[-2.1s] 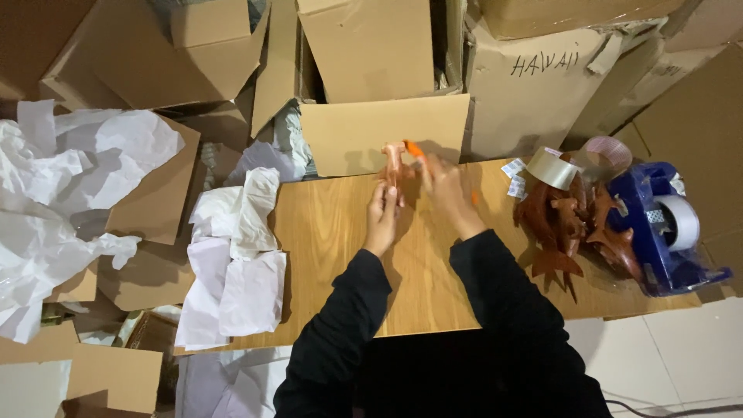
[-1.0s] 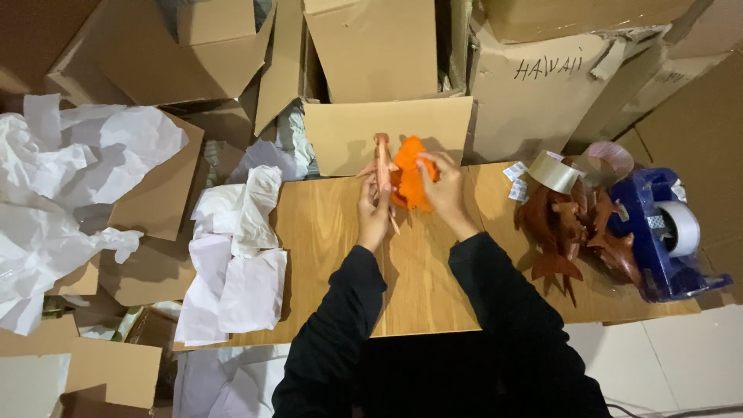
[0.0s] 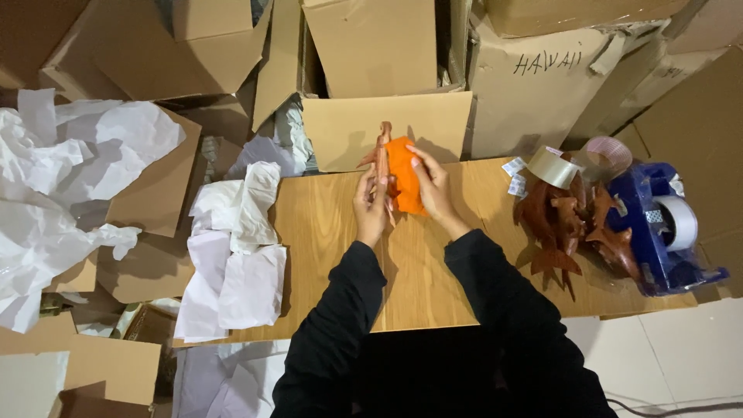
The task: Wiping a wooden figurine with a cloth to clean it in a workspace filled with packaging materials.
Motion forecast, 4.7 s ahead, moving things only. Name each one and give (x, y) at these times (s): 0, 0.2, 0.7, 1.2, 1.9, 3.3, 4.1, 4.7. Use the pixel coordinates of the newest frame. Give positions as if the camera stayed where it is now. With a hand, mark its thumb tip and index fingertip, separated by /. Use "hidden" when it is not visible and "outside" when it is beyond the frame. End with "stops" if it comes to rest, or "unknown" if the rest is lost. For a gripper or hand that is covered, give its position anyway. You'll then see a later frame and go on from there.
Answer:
wooden hammerhead shark figurine: (383, 165) (394, 167) (400, 166) (402, 166) (406, 164) (408, 163) (399, 171) (392, 175)
orange cloth: (404, 174) (408, 182) (409, 184) (410, 185) (410, 188) (420, 182) (416, 172) (412, 189)
left hand: (382, 179)/(376, 164) (390, 184)/(383, 166) (399, 188)/(394, 171) (402, 188)/(393, 174) (400, 185)/(399, 172) (398, 185)/(398, 178) (411, 192)/(402, 173) (396, 183)/(403, 189)

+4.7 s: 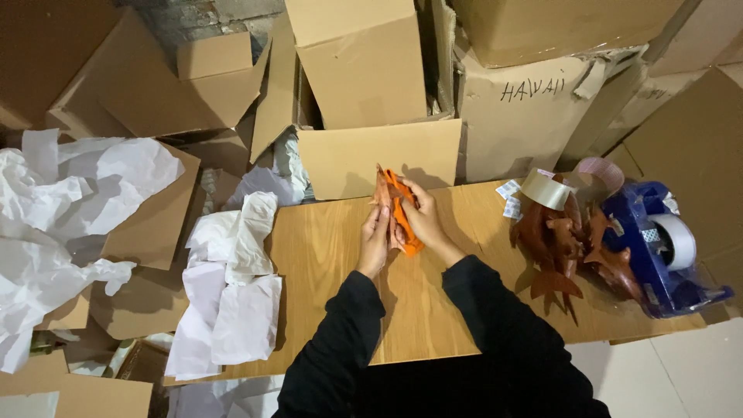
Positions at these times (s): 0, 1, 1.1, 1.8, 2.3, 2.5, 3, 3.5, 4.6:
wooden hammerhead shark figurine: (384, 201) (381, 204) (381, 204) (363, 202) (374, 201) (369, 200) (373, 204) (376, 199) (370, 203)
orange cloth: (404, 214) (391, 200) (390, 201) (383, 203) (373, 199) (386, 196) (378, 195) (397, 205) (397, 219)
left hand: (388, 208)/(396, 215) (392, 213)/(387, 217) (391, 214)/(385, 218) (379, 211)/(372, 215) (388, 214)/(387, 212) (386, 215)/(377, 217) (378, 214)/(382, 209) (381, 204)/(383, 195) (371, 205)/(361, 189)
right hand: (399, 195)/(396, 177) (391, 199)/(387, 187) (390, 201)/(386, 187) (388, 201)/(386, 197) (384, 210)/(372, 192) (394, 197)/(386, 180) (384, 204)/(374, 188) (406, 195)/(400, 179) (385, 197)/(394, 188)

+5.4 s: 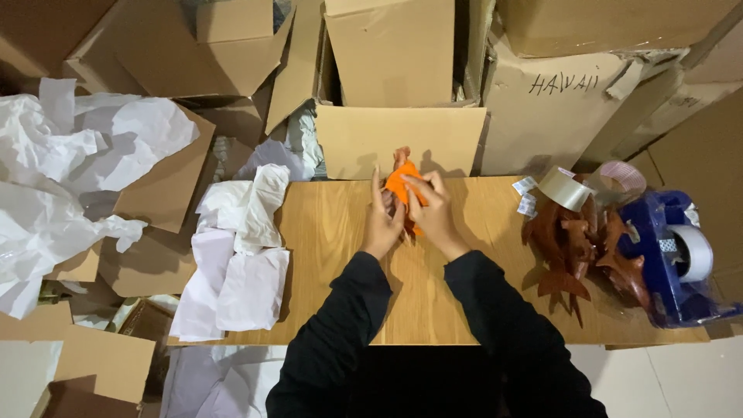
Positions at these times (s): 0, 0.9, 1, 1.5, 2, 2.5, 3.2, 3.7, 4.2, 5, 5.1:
wooden hammerhead shark figurine: (398, 183) (399, 172) (402, 169) (392, 171) (378, 173) (361, 174) (354, 172) (341, 164) (360, 148) (432, 172) (432, 173)
orange cloth: (404, 186) (409, 192) (414, 189) (408, 194) (400, 200) (399, 200) (394, 207) (396, 211) (406, 202) (452, 175) (451, 175)
left hand: (402, 202)/(375, 166) (412, 195)/(376, 162) (416, 201)/(382, 164) (391, 188)/(384, 174) (392, 182)/(387, 174) (376, 181)/(369, 175) (370, 187)/(357, 175) (365, 181)/(344, 170) (374, 185)/(350, 157) (414, 215)/(418, 172) (415, 214)/(419, 175)
right hand: (409, 187)/(402, 177) (393, 196)/(404, 170) (397, 192)/(412, 165) (398, 198)/(405, 169) (393, 203)/(397, 185) (386, 217)/(377, 184) (389, 213)/(387, 202) (390, 209)/(396, 214) (405, 191)/(402, 179) (431, 176)/(451, 150) (430, 176)/(444, 151)

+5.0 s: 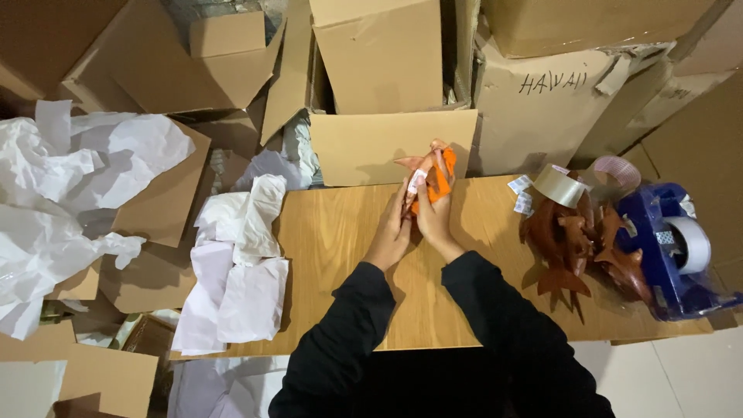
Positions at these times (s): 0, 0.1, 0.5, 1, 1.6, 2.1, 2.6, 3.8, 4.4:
wooden hammerhead shark figurine: (421, 174) (421, 175) (417, 178) (416, 181) (414, 183) (416, 183) (420, 184) (398, 173) (404, 180)
orange cloth: (441, 176) (441, 176) (434, 178) (434, 180) (432, 181) (434, 184) (437, 185) (411, 188) (418, 194)
left hand: (405, 217)/(407, 175) (407, 216)/(408, 178) (413, 216)/(410, 177) (409, 221)/(412, 179) (410, 222)/(407, 186) (407, 222)/(403, 192) (416, 221)/(407, 195) (397, 203)/(381, 180) (401, 201)/(397, 185)
right hand: (421, 179)/(439, 152) (420, 179)/(432, 153) (415, 183)/(426, 157) (420, 186)/(424, 165) (414, 187)/(420, 168) (411, 186)/(423, 168) (415, 189)/(427, 169) (405, 190)/(409, 177) (414, 195)/(424, 186)

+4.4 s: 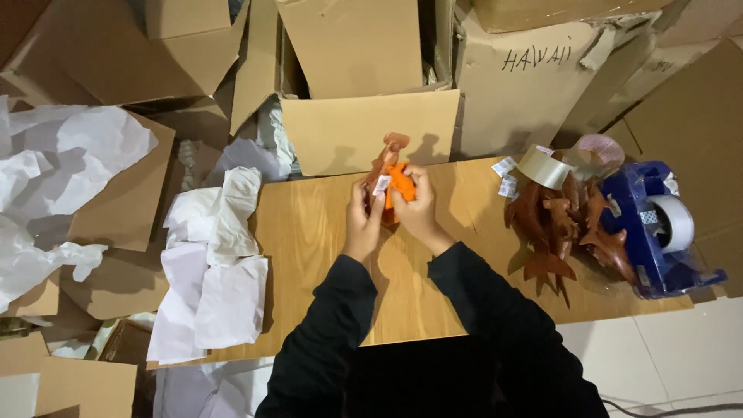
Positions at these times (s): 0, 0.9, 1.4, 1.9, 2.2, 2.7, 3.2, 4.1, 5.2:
wooden hammerhead shark figurine: (384, 171) (340, 180) (380, 184) (378, 173) (376, 175) (375, 177) (375, 175) (365, 178) (373, 179)
orange cloth: (399, 185) (376, 199) (400, 187) (397, 194) (396, 193) (394, 196) (392, 196) (391, 198) (397, 197)
left hand: (382, 193)/(376, 176) (351, 184)/(347, 192) (386, 199)/(373, 177) (383, 191)/(371, 170) (382, 189)/(370, 173) (386, 190)/(370, 179) (384, 187)/(372, 183) (362, 178)/(363, 179) (363, 185)/(372, 185)
right hand: (396, 186)/(405, 176) (375, 204)/(374, 194) (399, 194)/(395, 178) (388, 176)/(388, 166) (387, 177)/(391, 169) (388, 176)/(387, 168) (382, 176)/(382, 165) (375, 187)/(378, 175) (384, 179)/(394, 178)

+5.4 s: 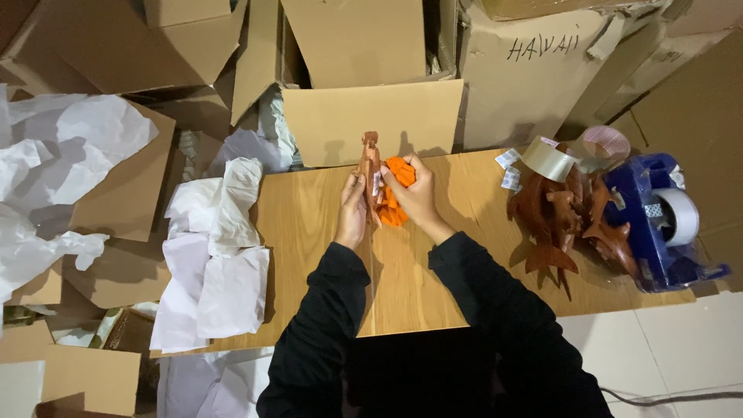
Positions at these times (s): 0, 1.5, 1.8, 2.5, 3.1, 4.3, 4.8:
left hand: (361, 176)/(369, 174) (361, 175)/(369, 171) (362, 176)/(371, 173) (372, 174)/(364, 168) (377, 179)/(363, 169) stops
right hand: (383, 169)/(393, 170) (381, 177)/(395, 163) (383, 176)/(396, 165) (406, 164)/(395, 147) (385, 170)/(383, 160) (388, 170)/(402, 148) (388, 168)/(404, 162)

